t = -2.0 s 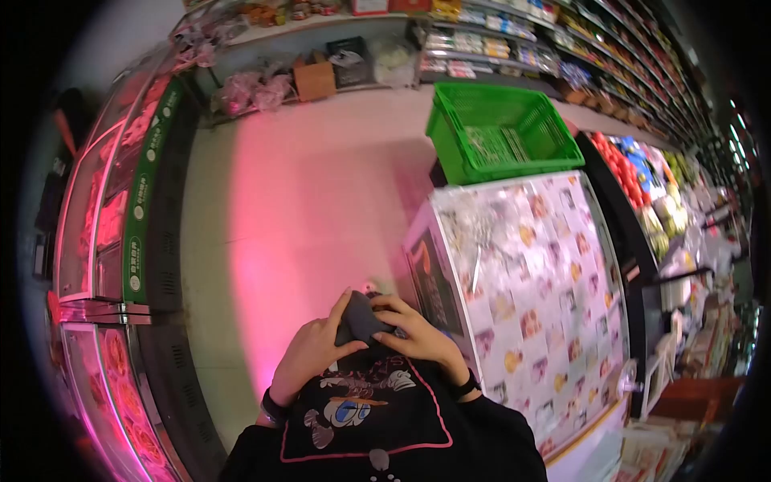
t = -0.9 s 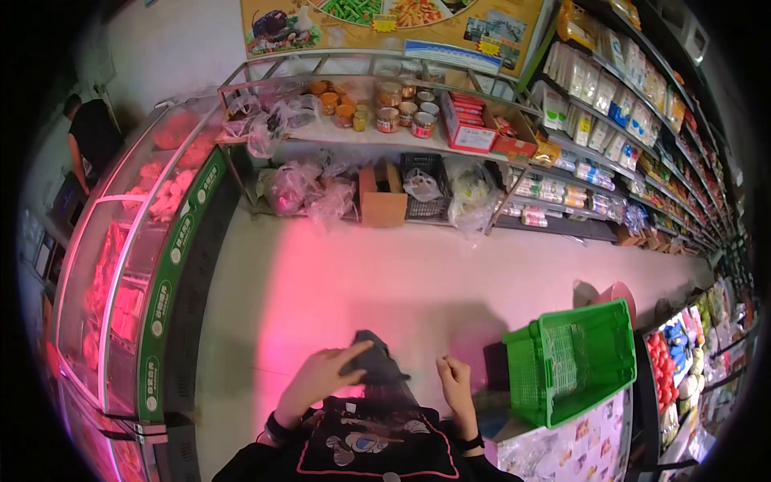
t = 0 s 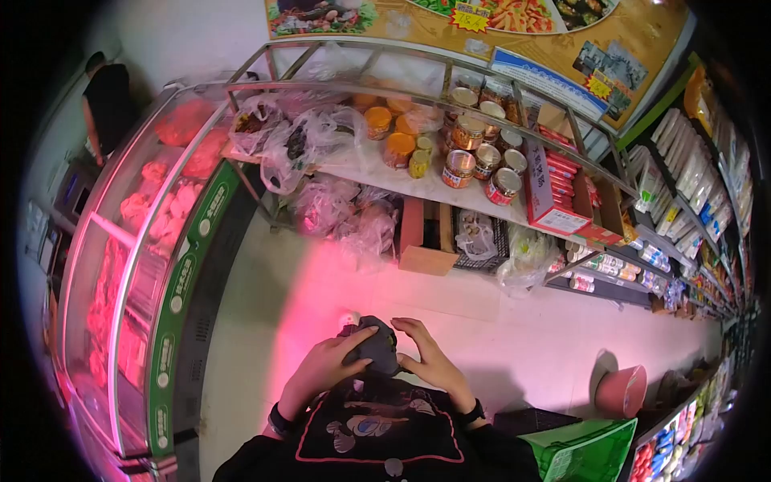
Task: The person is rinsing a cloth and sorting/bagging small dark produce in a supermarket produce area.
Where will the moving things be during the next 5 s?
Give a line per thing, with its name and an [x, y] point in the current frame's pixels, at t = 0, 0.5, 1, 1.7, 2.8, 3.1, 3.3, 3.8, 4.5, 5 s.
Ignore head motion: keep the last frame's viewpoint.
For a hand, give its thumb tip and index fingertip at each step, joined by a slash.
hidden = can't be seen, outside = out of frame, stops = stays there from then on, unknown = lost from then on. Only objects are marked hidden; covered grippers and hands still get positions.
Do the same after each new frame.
dark gray and yellow-green cloth: [373, 346] [377, 191] [465, 135] [483, 104] [463, 88] [453, 80] [448, 81] [444, 84] [444, 78] [445, 69]
left hand: [367, 362]/[369, 325] [367, 202]/[378, 176] [461, 140]/[466, 124] [475, 108]/[474, 95] [451, 92]/[448, 84] [448, 90]/[442, 76] [445, 91]/[438, 77] [448, 97]/[441, 83] [449, 91]/[443, 78] [445, 79]/[442, 68]
right hand: [396, 352]/[396, 319] [395, 202]/[399, 185] [468, 146]/[470, 131] [482, 107]/[483, 102] [462, 82]/[471, 83] [448, 80]/[457, 77] [445, 84]/[449, 78] [445, 87]/[445, 81] [445, 80]/[448, 77] [443, 71]/[447, 70]

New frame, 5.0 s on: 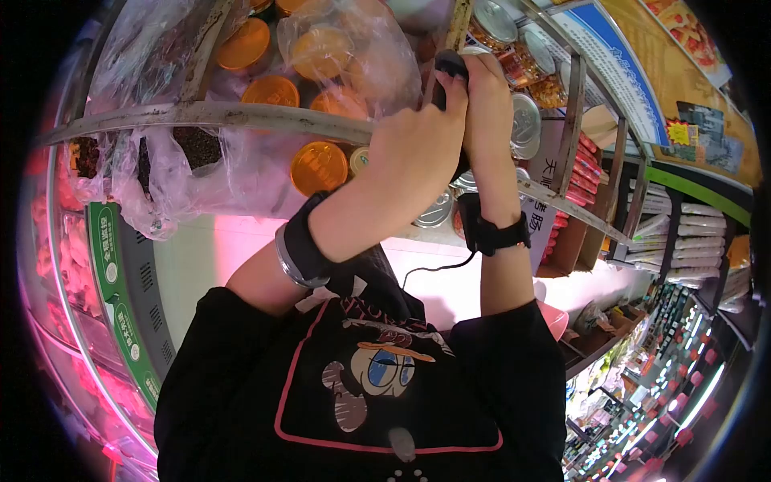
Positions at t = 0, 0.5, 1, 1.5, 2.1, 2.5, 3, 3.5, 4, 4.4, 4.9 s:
dark gray and yellow-green cloth: [451, 72] [431, 137] [444, 99] [461, 69] [532, 215] [549, 237] [597, 259] [616, 278] [590, 290] [557, 330] [348, 472]
left hand: [441, 130]/[445, 76] [426, 203]/[434, 154] [429, 151]/[431, 114] [443, 116]/[450, 89] [452, 234]/[477, 172] [468, 216]/[471, 146] [536, 239]/[550, 201] [566, 280]/[571, 242] [530, 306]/[527, 263] [487, 330]/[489, 313] [318, 450]/[303, 453]
right hand: [442, 70]/[457, 61] [428, 144]/[440, 129] [441, 108]/[455, 96] [455, 79]/[466, 67] [488, 191]/[515, 169] [516, 225]/[542, 205] [572, 234]/[583, 215] [605, 250]/[604, 238] [584, 267]/[576, 245] [558, 307]/[545, 277] [367, 430]/[361, 415]

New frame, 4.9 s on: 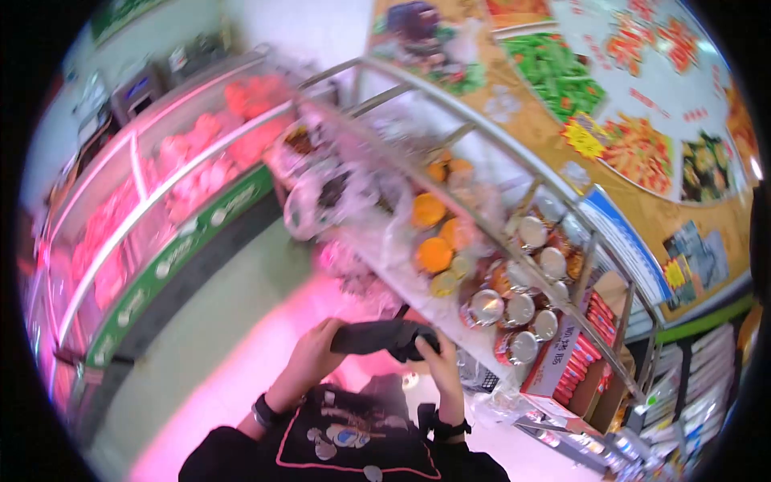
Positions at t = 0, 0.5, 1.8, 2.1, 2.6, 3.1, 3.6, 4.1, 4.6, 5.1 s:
dark gray and yellow-green cloth: [385, 339] [271, 365] outside outside [168, 465] [143, 454] stops
round dark red plastic basin: hidden hidden [173, 480] [173, 480] [173, 480] [182, 450] [179, 432] [148, 402] [117, 361] [114, 342]
left hand: [351, 337]/[347, 316] [260, 386]/[256, 374] outside outside [179, 474]/[179, 472] outside [209, 476]/[203, 474] [162, 458]/[156, 454] [118, 429]/[114, 422] [99, 409]/[97, 402]
right hand: [419, 331]/[421, 320] [314, 348]/[315, 329] [156, 444]/[147, 441] [123, 443]/[120, 439] [172, 439]/[170, 438] [159, 402]/[161, 384] [169, 386]/[160, 380] [146, 356]/[138, 345] [120, 315]/[114, 304] [115, 308]/[110, 295]

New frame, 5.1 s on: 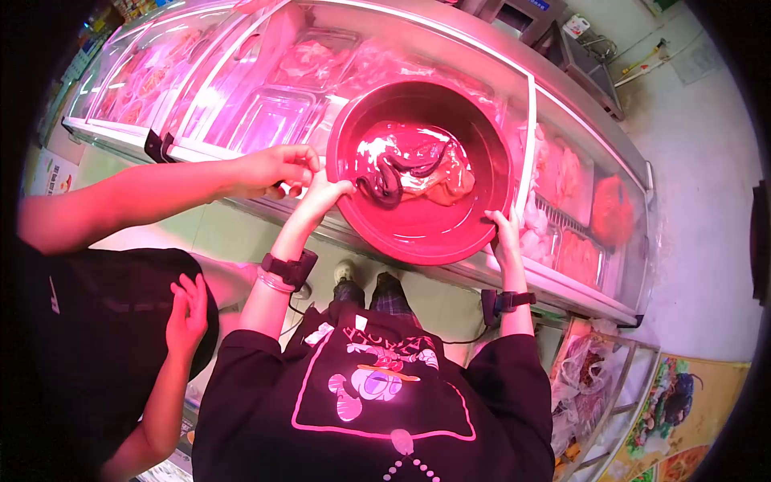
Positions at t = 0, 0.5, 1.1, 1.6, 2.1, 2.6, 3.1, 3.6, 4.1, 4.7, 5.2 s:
dark gray and yellow-green cloth: [414, 170] [414, 170] [434, 185] [430, 179] [464, 130] [512, 76] [435, 166] [430, 179] [441, 151] [468, 139] [494, 82]
left hand: [351, 183]/[352, 171] [383, 130]/[365, 102] [412, 172]/[411, 166] [412, 157]/[408, 153] [426, 89]/[446, 83] [509, 19]/[510, 18] [420, 144]/[418, 138] [431, 159]/[428, 159] [428, 110]/[430, 106] [471, 85]/[471, 61] [475, 113]/[473, 99]
right hand: [489, 209]/[494, 192] [533, 147]/[548, 122] [444, 167]/[438, 167] [441, 150]/[440, 150] [523, 87]/[519, 88] [629, 39]/[619, 35] [461, 159]/[451, 145] [445, 155]/[444, 159] [483, 129]/[484, 121] [506, 103]/[504, 89] [575, 66]/[574, 45]

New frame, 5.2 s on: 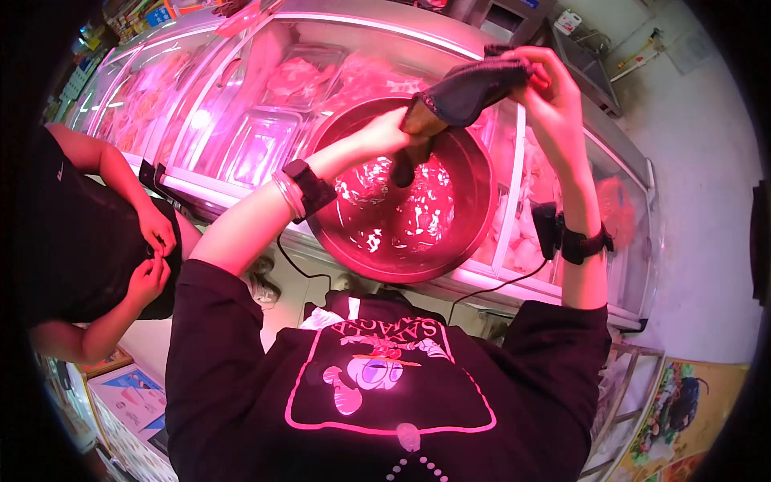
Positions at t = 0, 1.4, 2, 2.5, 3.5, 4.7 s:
dark gray and yellow-green cloth: [443, 104] [431, 158] [415, 169] [410, 158] [412, 150] [431, 119]
left hand: [423, 140]/[424, 124] [394, 145]/[441, 131] [387, 167]/[406, 142] [405, 181]/[405, 177] [403, 166]/[402, 166] [435, 119]/[423, 122]
right hand: [512, 78]/[506, 53] [430, 168]/[412, 145] [411, 190]/[409, 174] [422, 156]/[419, 146] [415, 167]/[421, 120] [424, 146]/[424, 130]

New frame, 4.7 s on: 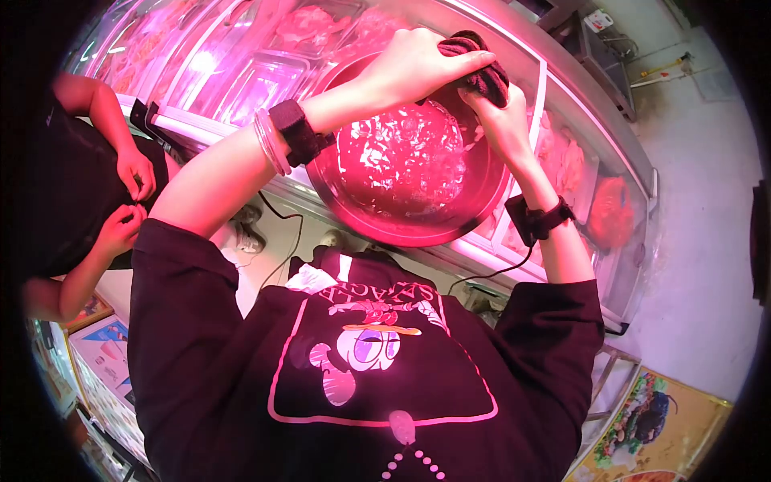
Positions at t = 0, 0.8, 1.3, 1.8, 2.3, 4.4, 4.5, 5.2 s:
dark gray and yellow-green cloth: [473, 63] [479, 55] [479, 106] [479, 121] [541, 158] [443, 77] [483, 93] [581, 338]
round dark red plastic basin: [406, 149] [406, 149] [406, 149] [406, 149] [406, 149] [138, 132] [120, 117] hidden
left hand: [484, 61]/[464, 64] [483, 65]/[466, 64] [449, 131]/[460, 97] [446, 130]/[454, 98] [328, 156]/[291, 130] [105, 193]/[115, 177] [138, 162]/[142, 167] [553, 241]/[553, 240]
right hand: [459, 92]/[460, 75] [467, 83]/[472, 57] [483, 119]/[493, 99] [487, 133]/[502, 112] [536, 172]/[538, 155] [451, 85]/[435, 84] [491, 102]/[479, 94] [578, 340]/[575, 340]

